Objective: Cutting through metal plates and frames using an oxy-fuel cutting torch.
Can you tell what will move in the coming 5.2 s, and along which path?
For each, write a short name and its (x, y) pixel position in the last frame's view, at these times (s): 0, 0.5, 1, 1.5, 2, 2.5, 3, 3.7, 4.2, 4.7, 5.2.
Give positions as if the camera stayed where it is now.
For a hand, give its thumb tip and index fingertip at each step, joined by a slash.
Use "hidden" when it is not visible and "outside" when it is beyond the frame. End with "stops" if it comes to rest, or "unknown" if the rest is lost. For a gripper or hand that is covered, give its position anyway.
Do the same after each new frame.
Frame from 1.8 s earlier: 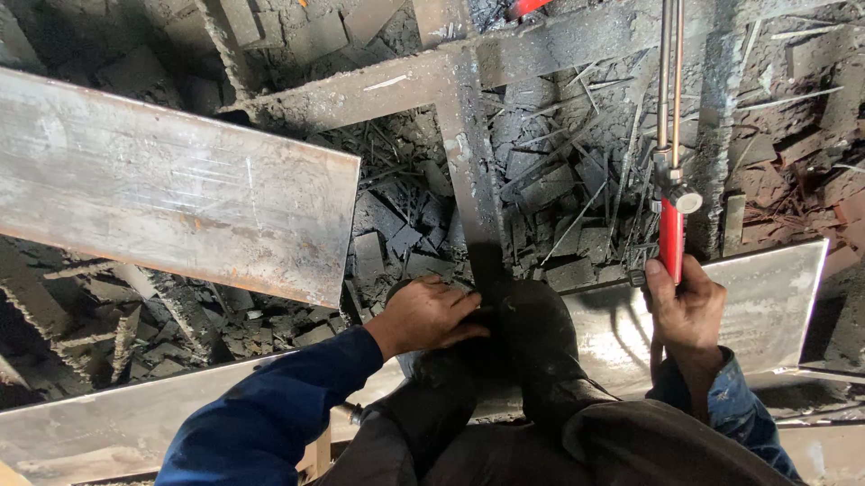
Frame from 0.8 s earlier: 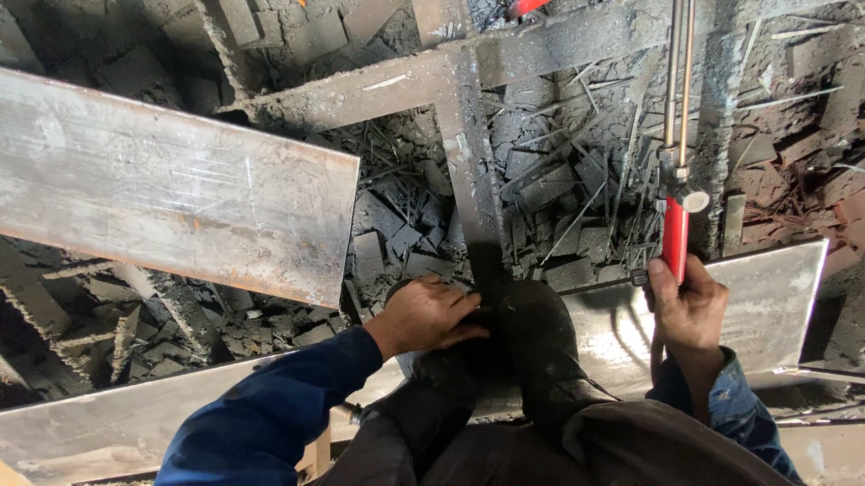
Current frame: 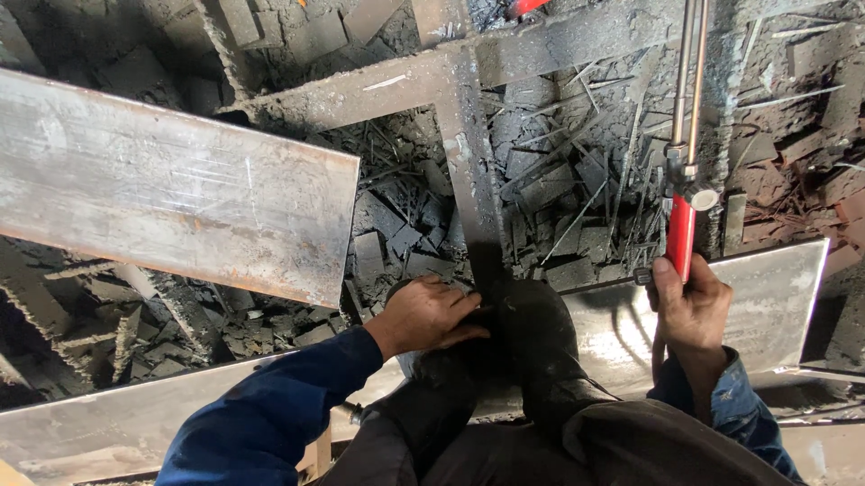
oxy-fuel cutting torch with red handle: (684, 180) (686, 178) (692, 175) (696, 173) (699, 173) (702, 171) (696, 174) (671, 189) (674, 187) (670, 185) (659, 189)
left hand: (481, 336)/(474, 301) (481, 335)/(475, 299) (480, 334)/(475, 299) (480, 334)/(475, 298) (480, 335)/(475, 299) (479, 335)/(475, 299) (480, 335)/(475, 298) (634, 303)/(617, 255) (637, 304)/(617, 279) (637, 301)/(610, 278) (631, 212)/(644, 202)
right hand: (661, 262)/(657, 274) (662, 262)/(655, 274) (665, 259)/(658, 273) (669, 257)/(661, 273) (671, 257)/(664, 272) (672, 256)/(665, 270) (667, 258)/(660, 273) (655, 271)/(646, 279) (659, 271)/(647, 276) (655, 270)/(644, 273) (648, 272)/(637, 273)

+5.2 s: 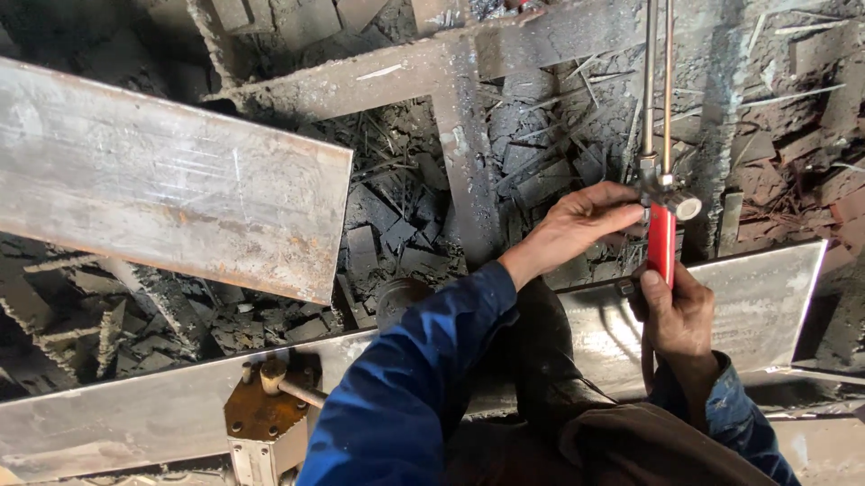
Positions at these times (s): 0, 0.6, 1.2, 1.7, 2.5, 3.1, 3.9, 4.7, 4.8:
oxy-fuel cutting torch with red handle: (661, 189) (630, 187) (588, 187) (592, 184) (606, 182) (613, 186) (630, 189) (616, 189) (618, 189)
left hand: (632, 213)/(645, 202) (611, 211)/(633, 199) (487, 343)/(487, 309) (488, 330)/(483, 302) stops
right hand: (648, 273)/(637, 274) (637, 269)/(628, 269) (611, 268)/(623, 261) (608, 264)/(623, 259) (616, 266)/(629, 263) (624, 268)/(630, 263) (634, 269)/(638, 270) (618, 277)/(628, 267) (624, 271)/(629, 267)

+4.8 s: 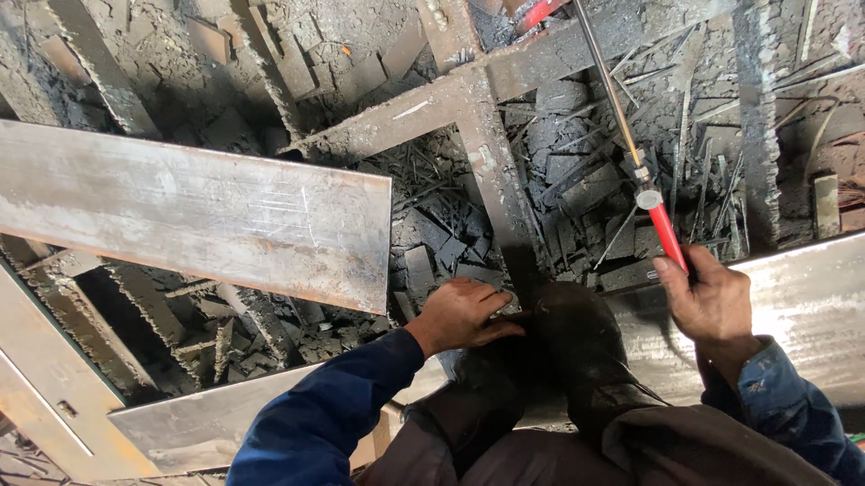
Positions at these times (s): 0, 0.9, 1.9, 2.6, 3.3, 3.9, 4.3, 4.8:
oxy-fuel cutting torch with red handle: (645, 180) (655, 178) (669, 178) (679, 177) (688, 173) (696, 170) (702, 167) (713, 159)
right hand: (659, 264)/(669, 259) (666, 261)/(675, 264) (677, 264)/(684, 275) (684, 265)/(685, 273) (691, 264)/(689, 269) (697, 261)/(692, 271) (701, 259)/(696, 268) (710, 256)/(700, 268)

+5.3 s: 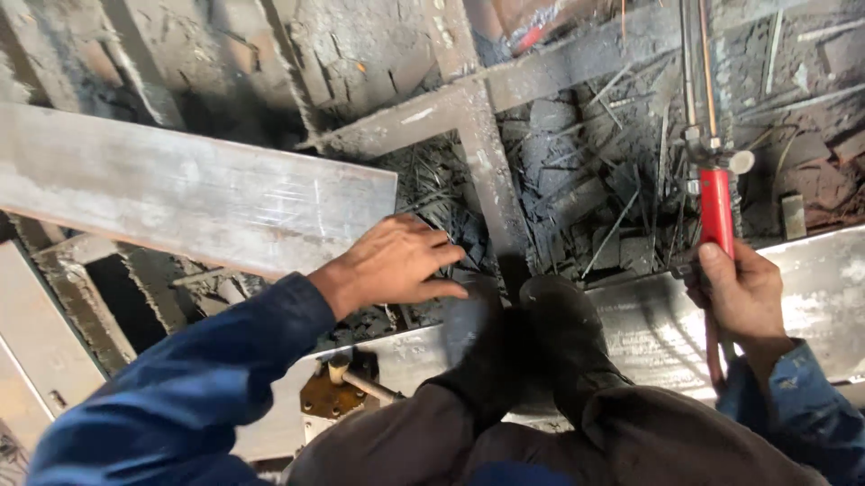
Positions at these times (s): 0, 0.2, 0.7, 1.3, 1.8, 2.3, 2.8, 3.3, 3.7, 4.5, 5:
oxy-fuel cutting torch with red handle: (710, 153) (708, 151) (764, 128) (720, 148) (712, 147) (703, 143) (702, 147) (697, 143) stops
left hand: (461, 301)/(454, 260) (475, 317)/(469, 275) (504, 333)/(503, 301) (533, 306)/(520, 281) (531, 309)/(520, 285) (529, 309)/(517, 285) (527, 310)/(514, 286) stops
right hand: (707, 249)/(696, 254) (715, 249)/(707, 249) (772, 238)/(756, 253) (732, 245)/(721, 239) (725, 241)/(713, 230) (716, 237)/(703, 231) (713, 241)/(704, 232) (710, 236)/(696, 228) (704, 235)/(691, 228) stops

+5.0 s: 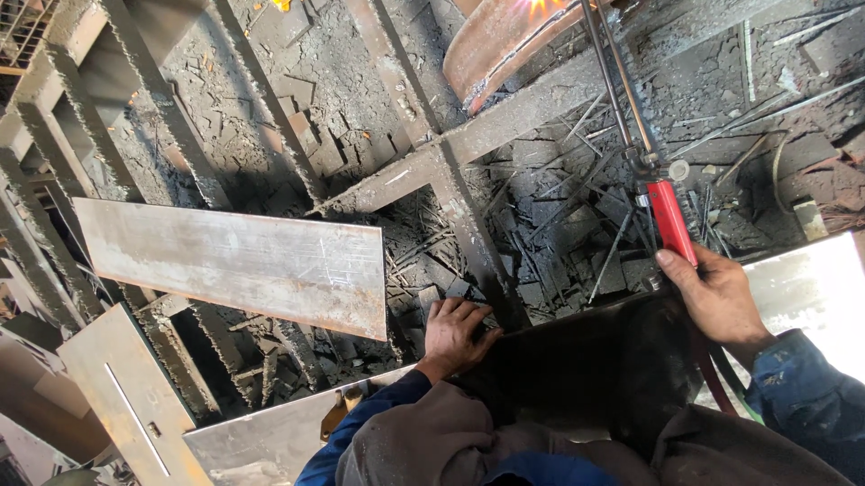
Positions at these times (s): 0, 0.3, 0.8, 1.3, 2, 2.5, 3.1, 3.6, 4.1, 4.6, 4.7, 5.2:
oxy-fuel cutting torch with red handle: (651, 169) (652, 170) (653, 171) (653, 168) (661, 166) (665, 165) (666, 166) (670, 166) (662, 169) stops

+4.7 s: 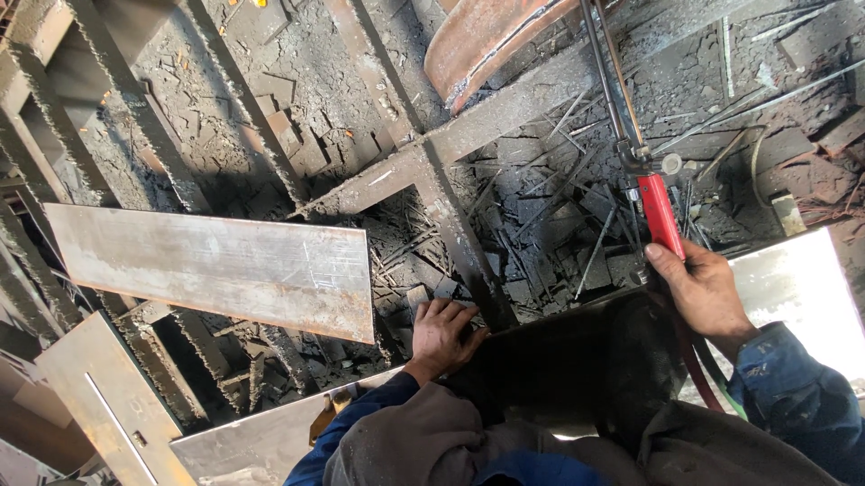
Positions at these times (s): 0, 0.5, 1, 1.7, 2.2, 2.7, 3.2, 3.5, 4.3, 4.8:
oxy-fuel cutting torch with red handle: (641, 162) (645, 160) (648, 159) (651, 157) (654, 154) (658, 153) stops

